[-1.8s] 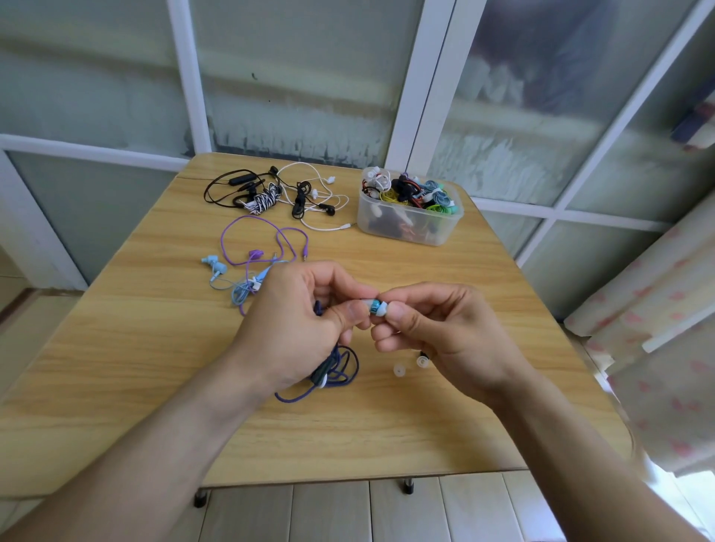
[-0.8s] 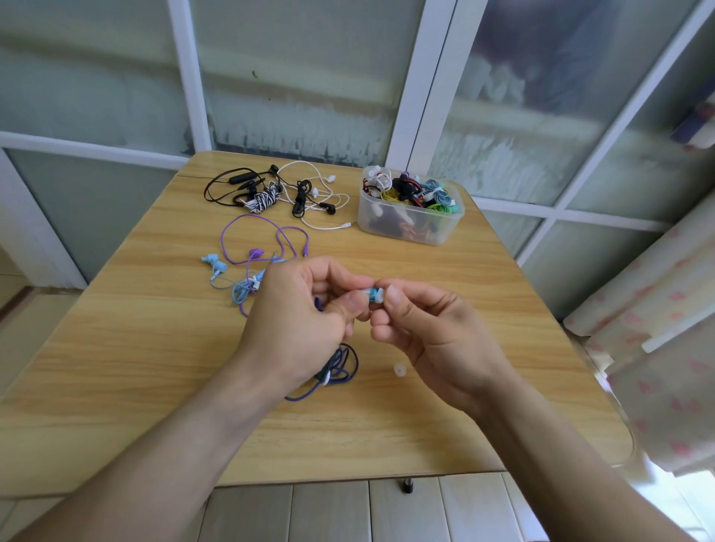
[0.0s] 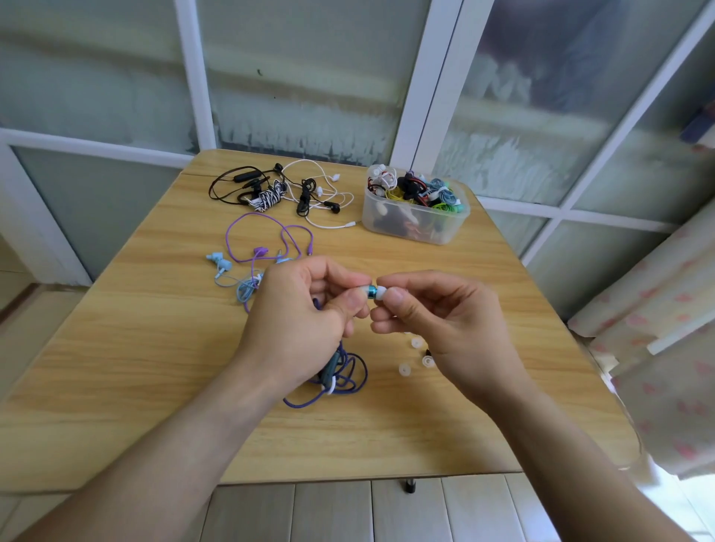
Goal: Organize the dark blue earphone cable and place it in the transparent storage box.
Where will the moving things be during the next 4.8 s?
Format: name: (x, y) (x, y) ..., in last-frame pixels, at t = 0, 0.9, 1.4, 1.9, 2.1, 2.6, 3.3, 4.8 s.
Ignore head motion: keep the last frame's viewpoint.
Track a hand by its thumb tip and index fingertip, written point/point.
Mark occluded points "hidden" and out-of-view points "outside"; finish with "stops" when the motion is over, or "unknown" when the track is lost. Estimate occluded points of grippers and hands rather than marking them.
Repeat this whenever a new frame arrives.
dark blue earphone cable: (336, 371) (333, 379) (341, 370) (339, 364) (342, 351) (348, 341) (333, 349) (340, 310)
white silicone ear tip: (381, 293) (384, 311) (386, 292) (362, 270) (342, 264) (328, 267) hidden hidden
left hand: (360, 294)/(370, 284) (367, 314)/(375, 308) (371, 298)/(377, 286) (349, 280)/(359, 273) (336, 270)/(350, 268) (322, 303)/(322, 268) (353, 380)/(359, 346) (387, 303)/(375, 314)
right hand: (391, 294)/(380, 286) (391, 311)/(388, 300) (386, 300)/(382, 291) (402, 293)/(389, 295) (382, 300)/(369, 319) (383, 324)/(366, 321) (353, 334)/(341, 331) (381, 309)/(377, 304)

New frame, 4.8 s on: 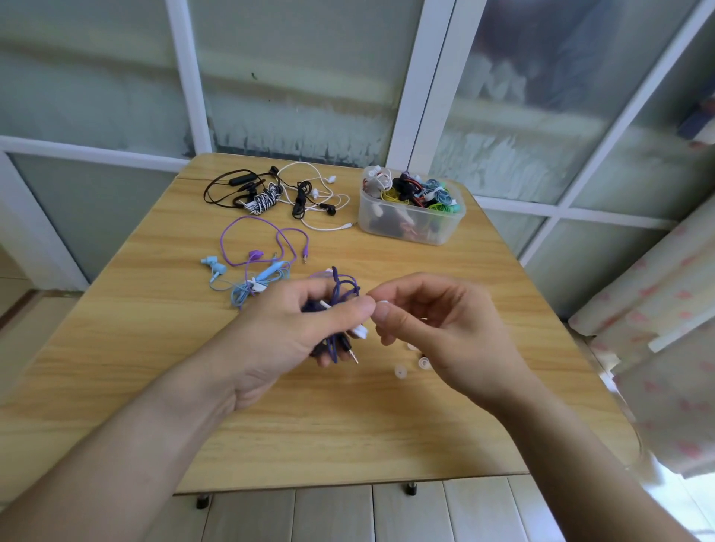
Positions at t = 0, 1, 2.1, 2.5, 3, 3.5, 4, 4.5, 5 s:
dark blue earphone cable: (333, 313) (335, 310) (336, 326) (339, 319) (338, 314) (343, 329) (340, 322) (331, 306) (333, 309)
white silicone ear tip: (382, 304) (376, 309) (378, 332) (378, 310) (387, 307) (389, 343) (383, 332) (376, 315) (383, 322)
left hand: (380, 306)/(369, 316) (370, 308)/(358, 307) (376, 328)/(354, 330) (375, 309)/(367, 316) (377, 310)/(363, 311) (380, 343)/(365, 338) (375, 332)/(357, 332) (366, 306)/(356, 310) (375, 321)/(361, 316)
right hand: (375, 311)/(371, 306) (383, 314)/(375, 304) (385, 337)/(378, 328) (383, 313)/(376, 303) (391, 324)/(391, 305) (390, 360)/(389, 341) (377, 341)/(389, 328) (373, 326)/(372, 312) (386, 334)/(385, 321)

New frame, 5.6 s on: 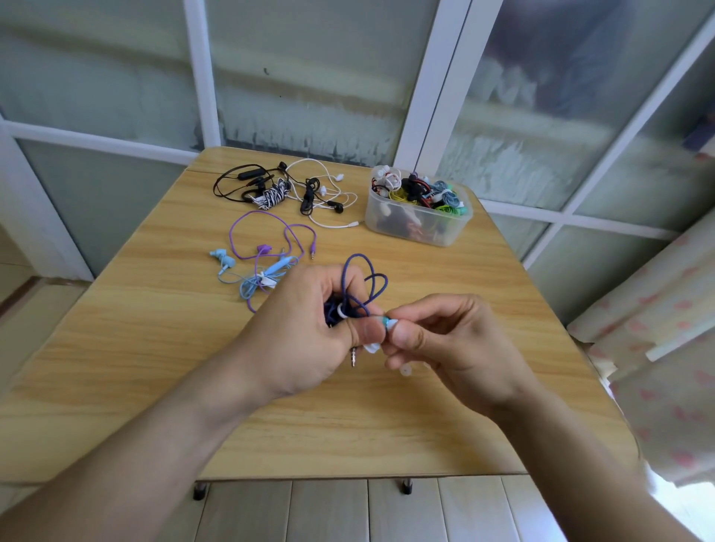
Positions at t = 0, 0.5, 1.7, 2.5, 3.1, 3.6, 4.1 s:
dark blue earphone cable: (347, 304) (338, 298) (342, 292) (339, 287) (341, 290) (345, 305) (346, 314)
white silicone ear tip: (392, 324) (382, 302) (392, 302) (393, 294) (396, 294) (393, 297) (393, 309)
left hand: (390, 327)/(371, 322) (380, 302)/(365, 302) (392, 307)/(380, 296) (395, 296)/(372, 289) (390, 293)/(374, 293) (386, 290)/(384, 301) (387, 304)/(379, 316)
right hand: (395, 338)/(387, 329) (386, 310)/(380, 296) (398, 309)/(393, 296) (395, 302)/(391, 289) (400, 306)/(396, 286) (389, 316)/(382, 289) (402, 314)/(385, 307)

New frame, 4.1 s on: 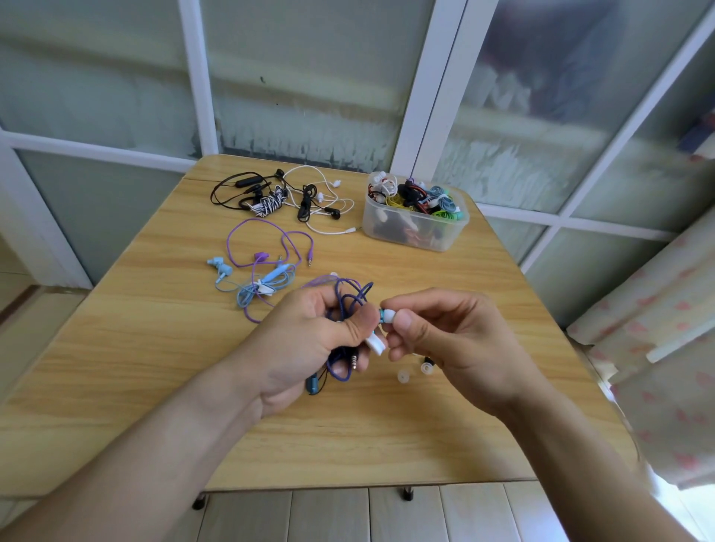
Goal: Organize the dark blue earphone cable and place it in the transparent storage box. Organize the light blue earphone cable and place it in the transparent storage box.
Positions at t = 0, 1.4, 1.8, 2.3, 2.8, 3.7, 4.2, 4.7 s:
dark blue earphone cable: (342, 322) (341, 316) (332, 295) (337, 300) (341, 301) (389, 224) (421, 188) (406, 195)
light blue earphone cable: (259, 287) (259, 287) (259, 287) (259, 287) (259, 287) (259, 287) (259, 287) (267, 251)
white silicone ear tip: (389, 316) (381, 316) (383, 298) (385, 301) (385, 304) hidden hidden hidden
left hand: (383, 312)/(375, 324) (375, 314)/(361, 322) (375, 297)/(359, 304) (381, 302)/(366, 307) (380, 309)/(375, 291) (337, 219)/(325, 225) (316, 280)/(312, 254) (304, 293)/(284, 247)
right hand: (397, 321)/(380, 314) (388, 322)/(372, 316) (393, 310)/(385, 297) (390, 308)/(381, 298) (382, 325)/(385, 279) (396, 240)/(407, 233) (426, 173)/(444, 164) (413, 197)/(411, 208)

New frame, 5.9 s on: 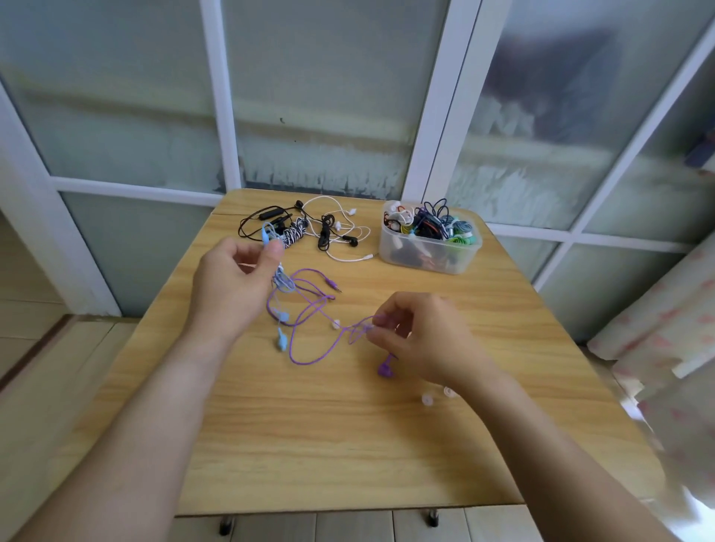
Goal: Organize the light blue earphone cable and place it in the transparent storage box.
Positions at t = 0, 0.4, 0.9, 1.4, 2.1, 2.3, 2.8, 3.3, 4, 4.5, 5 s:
light blue earphone cable: (279, 274) (261, 264) (223, 249) (301, 236) (334, 373) (363, 388) (386, 388) (406, 403) (423, 429) (428, 424) (443, 423)
purple earphone cable: (315, 330) (309, 332) (303, 329) (288, 319) stops
blue silicone ear tip: (472, 380) (472, 380) (472, 380) (472, 380) (472, 380) (472, 380) (472, 380) (472, 380) hidden hidden (445, 349)
left hand: (278, 239)/(268, 256) (248, 246)/(244, 248) (208, 229)/(207, 234) (286, 227)/(297, 226) (375, 335)/(384, 326) (406, 346)/(411, 338) (408, 311)/(419, 321) (434, 351)/(436, 335) (442, 351)/(425, 355) (437, 367)/(441, 352) (452, 352)/(442, 349)
right hand: (369, 331)/(378, 327) (360, 347)/(360, 346) (364, 348)/(365, 352) (316, 331)/(344, 232) (399, 326)/(388, 319) (409, 335)/(408, 330) (438, 323)/(438, 322) (451, 356)/(448, 349) (431, 389)/(443, 381) (473, 375)/(468, 376) (451, 359)/(442, 347)

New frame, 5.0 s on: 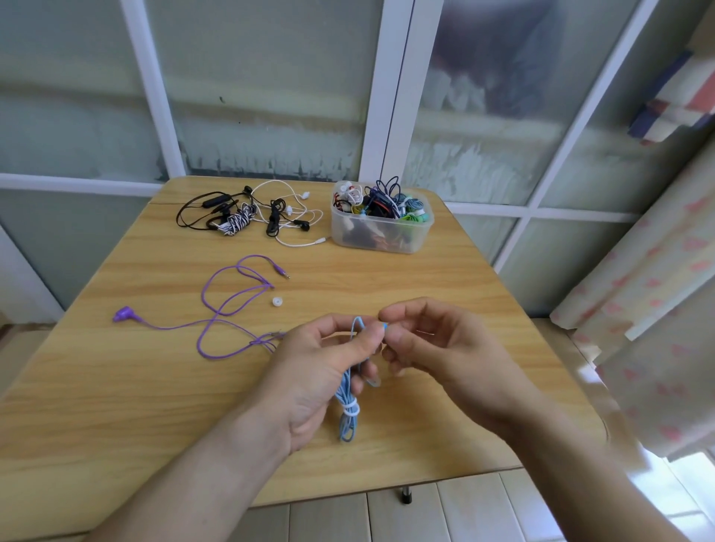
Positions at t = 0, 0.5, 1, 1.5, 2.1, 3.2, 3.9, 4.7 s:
light blue earphone cable: (350, 402) (333, 402) (329, 405) (318, 398) (310, 404) (307, 406) (313, 402) (314, 403)
blue silicone ear tip: (385, 327) (382, 329) (379, 332) (376, 334) (371, 349) (373, 350) (355, 333) (357, 332)
left hand: (389, 329)/(383, 327) (389, 333)/(379, 333) (387, 336)/(386, 340) (368, 332)/(366, 333) (361, 343)/(354, 348) (364, 344)/(355, 351) (345, 329)/(339, 341) (350, 330)/(346, 344)
right hand: (390, 337)/(384, 325) (383, 342)/(380, 331) (385, 347)/(382, 337) (378, 344)/(378, 330) (378, 349)/(367, 344) (377, 358)/(371, 352) (352, 347)/(350, 329) (357, 345)/(358, 336)

